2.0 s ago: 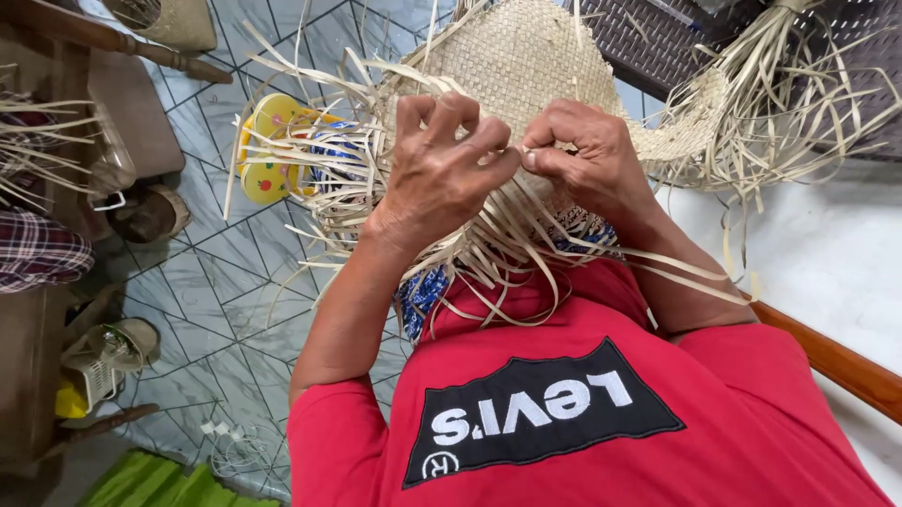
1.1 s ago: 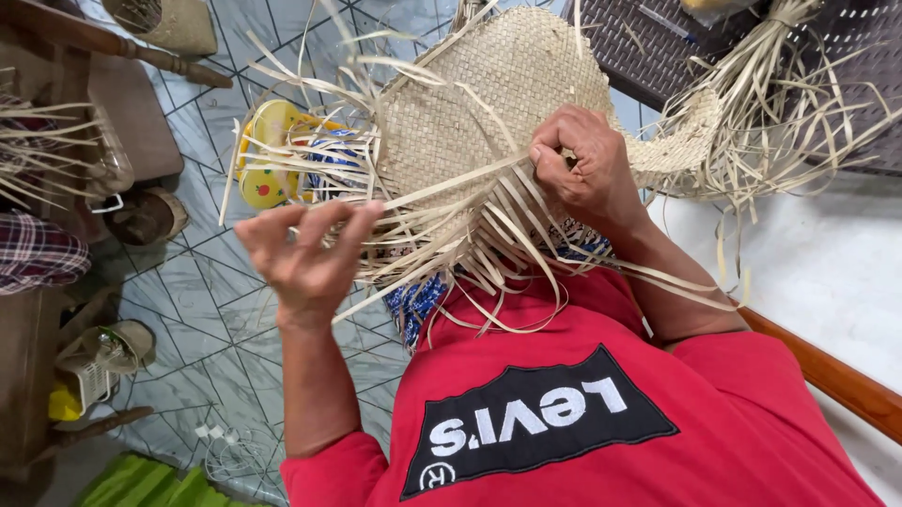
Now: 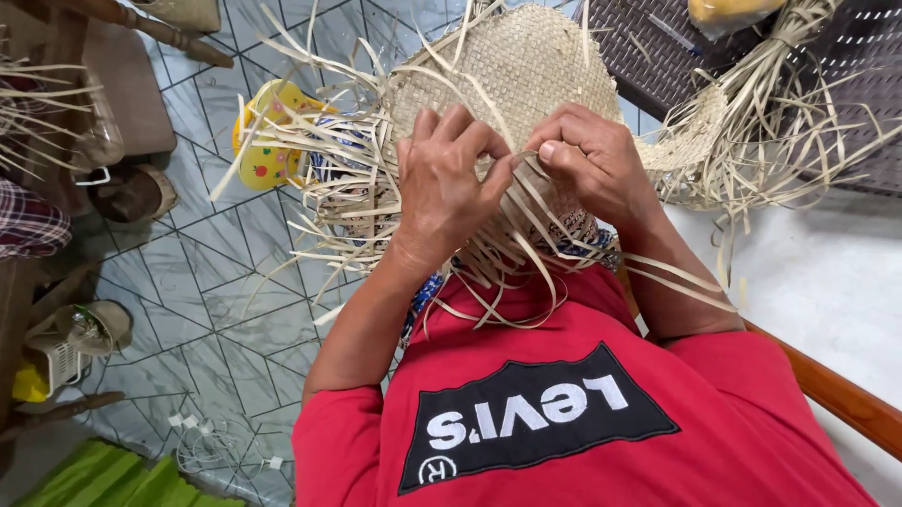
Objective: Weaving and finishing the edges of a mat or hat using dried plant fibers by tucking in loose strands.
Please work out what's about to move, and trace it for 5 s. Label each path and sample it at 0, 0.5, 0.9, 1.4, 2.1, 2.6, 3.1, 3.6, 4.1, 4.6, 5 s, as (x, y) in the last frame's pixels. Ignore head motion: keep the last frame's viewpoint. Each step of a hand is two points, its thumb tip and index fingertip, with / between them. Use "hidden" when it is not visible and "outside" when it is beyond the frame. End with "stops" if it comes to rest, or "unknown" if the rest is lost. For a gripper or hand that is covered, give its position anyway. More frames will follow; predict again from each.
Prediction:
left hand: (508, 155)/(496, 163) (504, 152)/(499, 150) (511, 148)/(507, 153) (509, 149)/(503, 152) (505, 139)/(499, 156) (514, 150)/(505, 149) (526, 151)/(528, 148) (529, 143)/(534, 147) (561, 141)/(558, 152) (535, 152)/(537, 159) (486, 163)/(494, 157)
right hand: (541, 146)/(535, 157) (545, 145)/(535, 148) (541, 144)/(541, 152) (535, 149)/(538, 156) (533, 149)/(538, 152) (540, 151)/(539, 157) (543, 151)/(545, 153) (550, 141)/(550, 146) (556, 136)/(553, 142) (555, 147)/(546, 148) (545, 148)/(547, 156)

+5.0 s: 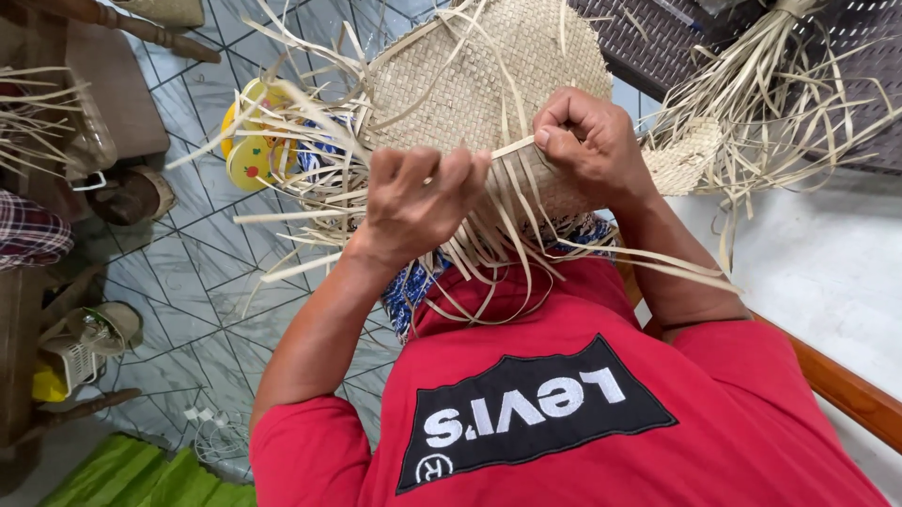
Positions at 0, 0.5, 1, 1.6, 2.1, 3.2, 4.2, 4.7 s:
partly woven straw mat with loose strands: (482, 110) (480, 112) (487, 113) (479, 110) (488, 104) (499, 100) (485, 111) (503, 113)
left hand: (478, 153)/(486, 148) (487, 166)/(467, 153) (491, 176)/(482, 171) (501, 156)/(492, 164) (501, 157)/(499, 152) (507, 132)/(496, 132) (513, 129)/(508, 125) (505, 123)/(499, 131)
right hand: (540, 136)/(543, 145) (528, 142)/(534, 154) (526, 146)/(524, 157) (548, 129)/(530, 135) (526, 136)/(532, 146) (505, 171)/(528, 124) (500, 90)/(531, 90) (492, 25)/(489, 20)

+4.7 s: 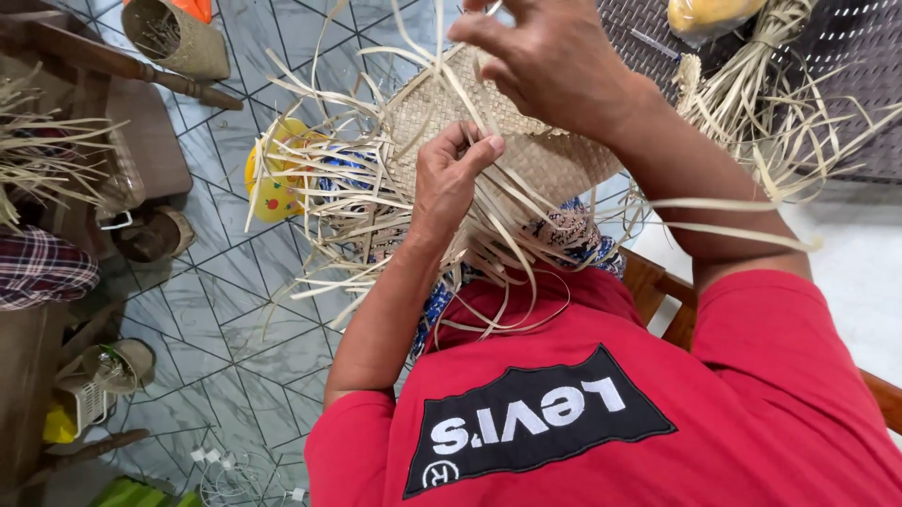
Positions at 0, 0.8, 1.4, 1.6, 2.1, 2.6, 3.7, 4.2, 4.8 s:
left hand: (496, 143)/(491, 150) (472, 168)/(472, 162) (464, 177)/(464, 171) (471, 175)/(469, 174) (464, 189)/(456, 193) (467, 185)/(463, 189) (512, 154)/(501, 162) (503, 161)/(503, 145) (478, 154)/(478, 145)
right hand: (479, 59)/(475, 54) (515, 137)/(525, 135) (517, 139)/(524, 135) (509, 153)/(520, 143) (510, 167)/(515, 167) (529, 164)/(523, 143) (501, 141)/(516, 145) (476, 139)/(480, 133) (504, 151)/(511, 133)

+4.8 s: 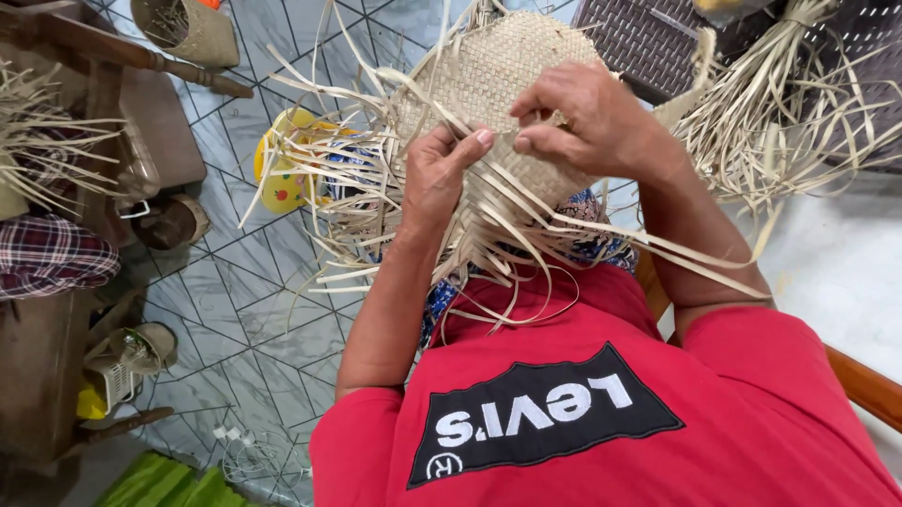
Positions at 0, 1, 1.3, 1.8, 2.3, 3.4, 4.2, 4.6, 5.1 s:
partly woven straw mat with loose strands: (498, 120) (468, 127) (465, 126) (470, 124) (463, 127) (458, 128) (465, 123) (483, 118) (463, 122)
left hand: (485, 141)/(486, 132) (471, 157)/(474, 153) (474, 157)/(476, 141) (471, 165)/(473, 164) (485, 169)/(475, 178) (487, 161)/(485, 161) (475, 135)/(479, 137) (490, 139)/(491, 137) (503, 141)/(496, 141)
right hand: (512, 139)/(520, 120) (486, 156)/(496, 149) (488, 165)/(514, 158) (488, 171)/(512, 161) (491, 144)/(491, 88) (477, 145)/(487, 143) (473, 179)/(486, 175) (589, 86)/(579, 73) (503, 108)/(519, 126)

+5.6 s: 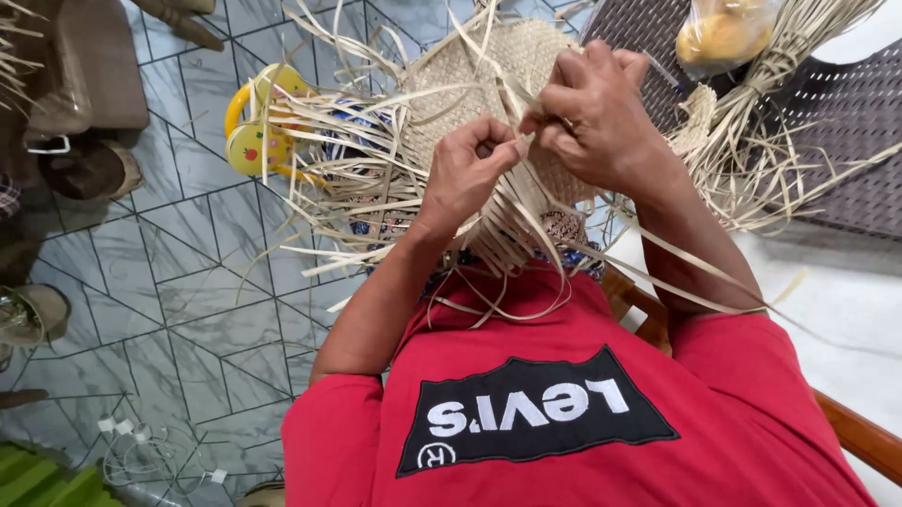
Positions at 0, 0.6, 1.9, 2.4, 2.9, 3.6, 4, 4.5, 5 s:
partly woven straw mat with loose strands: (493, 124) (492, 123) (495, 124) (513, 125) (515, 137) (509, 126) (501, 147) (502, 146) (507, 139)
left hand: (522, 150)/(515, 154) (505, 137)/(503, 146) (535, 139)/(524, 148) (464, 140)/(462, 139) (520, 194)/(511, 197) (531, 195)/(527, 186) unknown
right hand: (545, 115)/(533, 129) (525, 141)/(547, 146) (537, 144)/(545, 146) (896, 154)/(895, 161) unknown

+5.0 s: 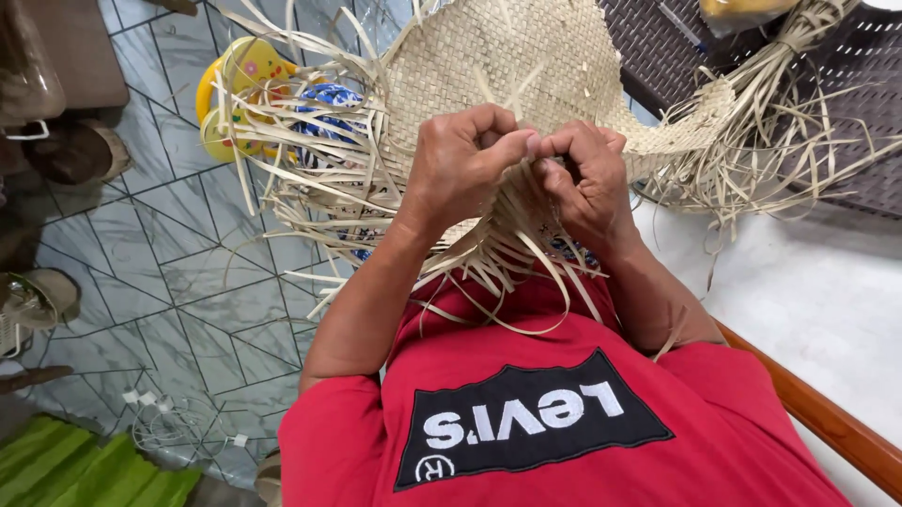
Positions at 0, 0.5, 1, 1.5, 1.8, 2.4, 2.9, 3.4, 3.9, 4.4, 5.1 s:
left hand: (535, 141)/(524, 146) (540, 156)/(527, 154) (514, 171)/(502, 167) (364, 165)/(368, 168) (489, 182)/(482, 181) (520, 160)/(511, 159) (526, 165)/(519, 158) (526, 143)/(525, 152) (525, 143)/(526, 159) (504, 158)/(502, 168) (527, 168)/(523, 174)
right hand: (531, 158)/(529, 154) (537, 150)/(537, 152) (543, 156)/(543, 158) (553, 142)/(554, 150) (539, 150)/(544, 158) (565, 143)/(543, 145) (546, 151)/(544, 157) (556, 149)/(551, 151) (558, 148)/(557, 152) (548, 157)/(549, 161) (548, 156)/(545, 169)

